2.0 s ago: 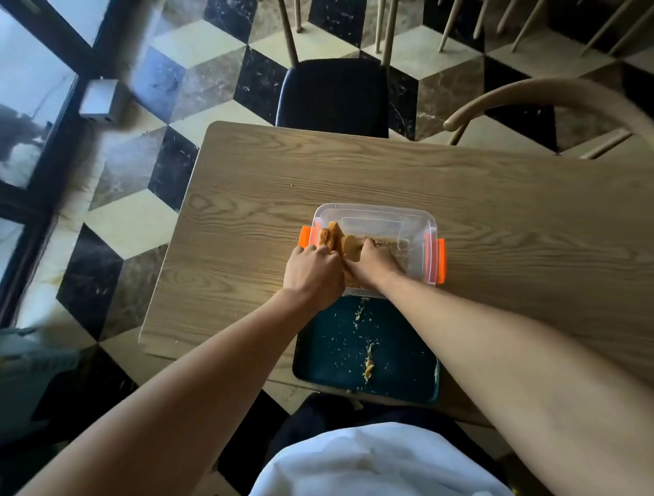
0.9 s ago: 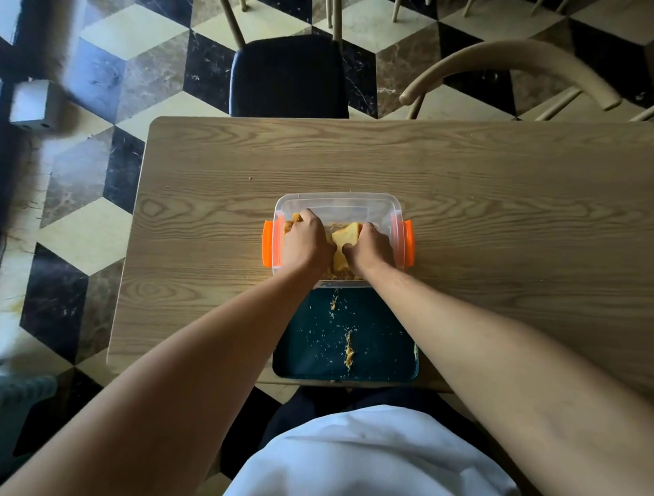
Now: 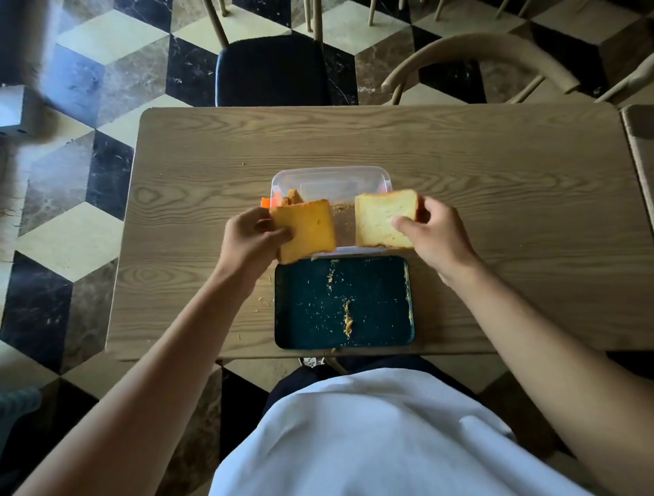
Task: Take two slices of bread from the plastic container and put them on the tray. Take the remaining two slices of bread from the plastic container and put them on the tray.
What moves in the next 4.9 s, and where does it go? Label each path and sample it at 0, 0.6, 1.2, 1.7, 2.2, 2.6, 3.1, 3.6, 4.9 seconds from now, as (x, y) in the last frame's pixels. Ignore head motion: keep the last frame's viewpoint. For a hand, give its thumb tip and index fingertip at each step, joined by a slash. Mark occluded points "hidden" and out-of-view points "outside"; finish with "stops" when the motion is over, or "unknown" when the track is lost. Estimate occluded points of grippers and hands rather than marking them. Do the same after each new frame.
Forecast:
slice of bread: (305, 230) (313, 294) (316, 283) (313, 280) (303, 277) stops
slice of bread: (386, 219) (381, 287) (374, 280) (375, 277) stops
slice of bread: hidden (287, 222) (287, 222) (287, 222) (287, 222) (287, 222) (287, 222) (284, 204) (309, 203)
slice of bread: hidden (299, 216) (299, 216) (299, 216) (299, 216) (299, 216) (299, 216) (294, 202) (331, 203)
left hand: (291, 237)/(288, 222) (304, 293)/(302, 285) (305, 293)/(290, 267) (324, 313)/(335, 285) (310, 304)/(325, 280) (307, 307)/(324, 274) (309, 275)/(316, 259) (315, 228)/(321, 213) (302, 216)/(309, 219)
right hand: (394, 221)/(396, 214) (389, 286)/(393, 277) (381, 282)/(404, 261) (355, 305)/(345, 279) (373, 298)/(356, 275) (367, 301)/(355, 275) (325, 273)/(319, 263) (282, 207)/(299, 203) (340, 199)/(341, 189)

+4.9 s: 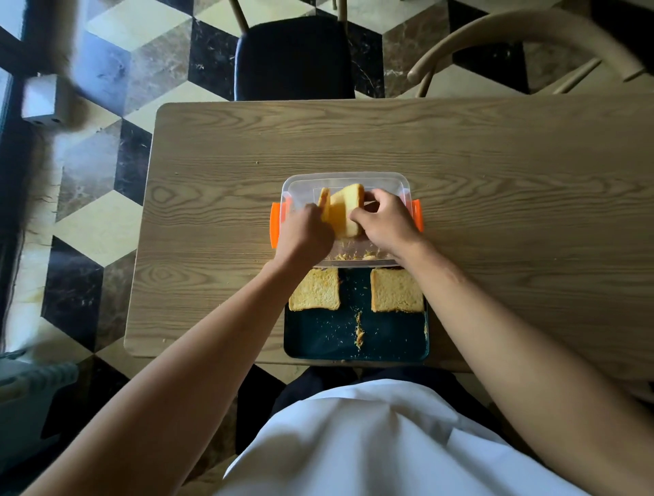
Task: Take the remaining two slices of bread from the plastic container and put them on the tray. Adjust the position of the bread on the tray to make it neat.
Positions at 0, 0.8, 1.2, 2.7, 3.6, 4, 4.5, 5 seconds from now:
slice of bread: (323, 208) (321, 323) (322, 328) (321, 328) (320, 330) (314, 330) (307, 331) (307, 331)
slice of bread: (345, 211) (392, 319) (383, 332) (400, 317) (400, 317) (400, 317) (394, 318) (391, 323)
left hand: (313, 226)/(320, 230) (301, 335)/(308, 336) (300, 318)/(292, 308) (299, 322)/(294, 301) (306, 352)/(306, 326) (304, 368)/(318, 328) (354, 328)/(357, 302) (377, 308)/(381, 321)
right hand: (354, 210)/(356, 198) (403, 316)/(402, 304) (366, 302)/(370, 285) (332, 312)/(345, 293) (328, 326)/(343, 311) (322, 332)/(334, 315) (409, 315)/(418, 306) (409, 309)/(421, 302)

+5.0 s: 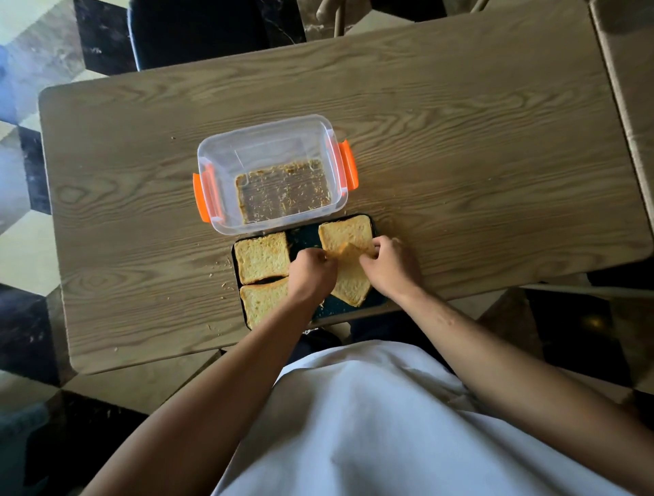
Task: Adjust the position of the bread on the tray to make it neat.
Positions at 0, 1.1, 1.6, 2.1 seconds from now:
left hand: (329, 261)/(335, 273) (325, 284)/(322, 270) (329, 291)/(337, 276) (335, 292)/(334, 271)
right hand: (360, 254)/(373, 246) (371, 279)/(383, 267) (366, 281)/(372, 254) (363, 288)/(367, 263)

